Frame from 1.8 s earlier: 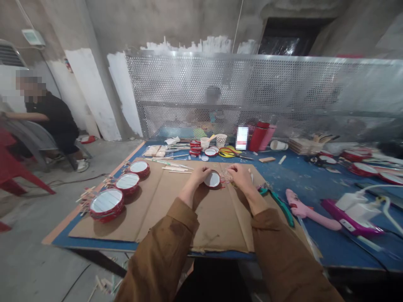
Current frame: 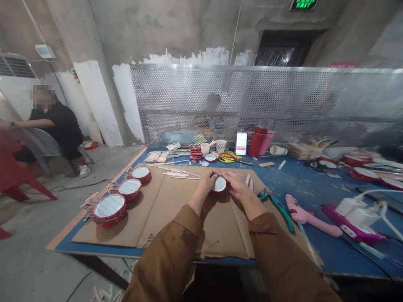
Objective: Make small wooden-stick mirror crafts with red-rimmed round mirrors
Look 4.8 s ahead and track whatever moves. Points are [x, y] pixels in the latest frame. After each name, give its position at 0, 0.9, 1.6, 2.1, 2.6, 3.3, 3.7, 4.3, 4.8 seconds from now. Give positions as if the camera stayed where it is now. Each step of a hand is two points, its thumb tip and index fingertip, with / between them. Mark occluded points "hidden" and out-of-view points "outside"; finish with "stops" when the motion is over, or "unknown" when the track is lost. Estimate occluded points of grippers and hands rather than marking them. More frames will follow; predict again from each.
small red-rimmed round mirror: [219, 184] [213, 182] [206, 176] [198, 171] [205, 176] [205, 176] [209, 179] stops
left hand: [217, 176]/[219, 178] [211, 175]/[213, 177] [201, 169]/[204, 170] [194, 164]/[197, 165] [202, 169]/[205, 170] [199, 169]/[202, 170] [209, 171]/[212, 171] [206, 165]/[206, 170] [206, 166]/[207, 170]
right hand: [217, 172]/[221, 176] [216, 182]/[220, 186] [209, 180]/[214, 184] [213, 179]/[215, 181] [212, 180]/[208, 179] [209, 182]/[211, 186] [214, 175]/[213, 173] [212, 178]/[211, 171] [212, 178]/[214, 174]

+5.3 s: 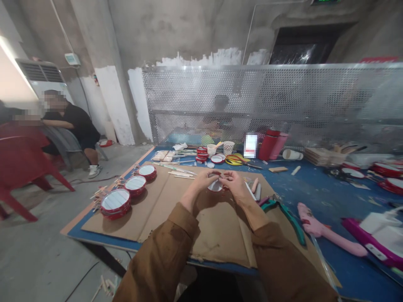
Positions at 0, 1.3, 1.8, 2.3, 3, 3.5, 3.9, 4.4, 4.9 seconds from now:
small red-rimmed round mirror: [215, 185] [216, 186] [218, 189] [218, 190] [220, 191] [222, 188] [221, 187] [215, 179] [208, 173]
left hand: [218, 177]/[221, 176] [220, 180]/[220, 179] [223, 183]/[221, 181] [223, 184]/[223, 181] [224, 184]/[222, 182] [223, 183]/[223, 181] [220, 182]/[221, 180] [211, 174]/[213, 172] [203, 169]/[205, 167]
right hand: [217, 178]/[223, 174] [221, 176]/[222, 176] [222, 174]/[226, 177] [226, 171]/[230, 175] [226, 169]/[228, 177] unknown

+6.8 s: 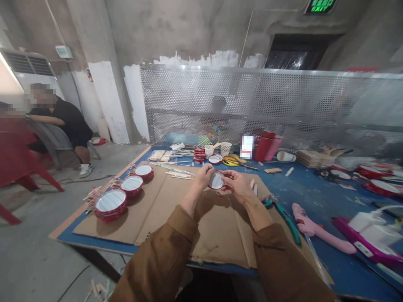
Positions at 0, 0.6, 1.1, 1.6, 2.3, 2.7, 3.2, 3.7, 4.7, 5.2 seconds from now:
small red-rimmed round mirror: [217, 180] [233, 172] [223, 181] [224, 183] [226, 183] [223, 183] [224, 183] [198, 166] [215, 186] [216, 187]
left hand: [214, 169]/[213, 172] [216, 165]/[215, 173] [216, 173]/[214, 174] [218, 172]/[216, 175] [217, 174]/[217, 175] [216, 173]/[215, 174] [217, 175]/[215, 173] [192, 163]/[192, 163] [213, 178]/[212, 178] [207, 166]/[208, 171]
right hand: [218, 177]/[221, 174] [237, 169]/[240, 169] [226, 171]/[226, 174] [224, 173]/[225, 174] [225, 172]/[226, 174] [223, 173]/[225, 174] [223, 172]/[222, 175] [222, 184]/[219, 182] [229, 180]/[227, 185] [219, 181]/[219, 183]

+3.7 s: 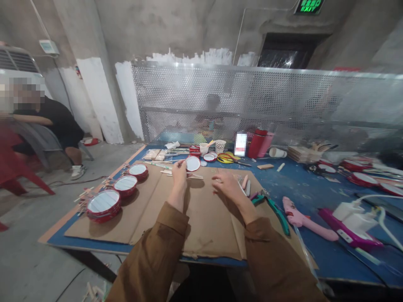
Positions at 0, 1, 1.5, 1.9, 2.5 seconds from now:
small red-rimmed round mirror: [192, 164] [209, 183] [210, 184] [181, 192] [181, 192]
left hand: [186, 161]/[186, 161] [207, 175]/[207, 175] [202, 164]/[203, 168] [193, 158]/[195, 165] [215, 177]/[214, 189]
right hand: [217, 180]/[214, 179] [223, 177]/[221, 182] [214, 178]/[213, 180] [207, 180]/[209, 184] [217, 178]/[215, 181]

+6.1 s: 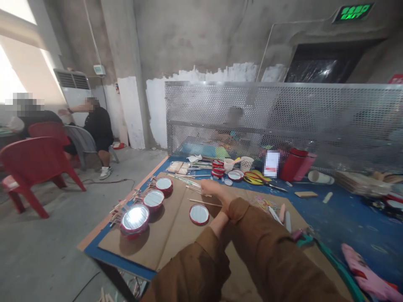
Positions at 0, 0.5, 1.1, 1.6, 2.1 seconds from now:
thin wooden sticks: [196, 189] [196, 193] [228, 177] [230, 205] [233, 208]
right hand: [205, 193]/[202, 194] [207, 197]/[205, 197] [232, 187]/[231, 189] [213, 176]/[212, 180] [202, 170]/[200, 171]

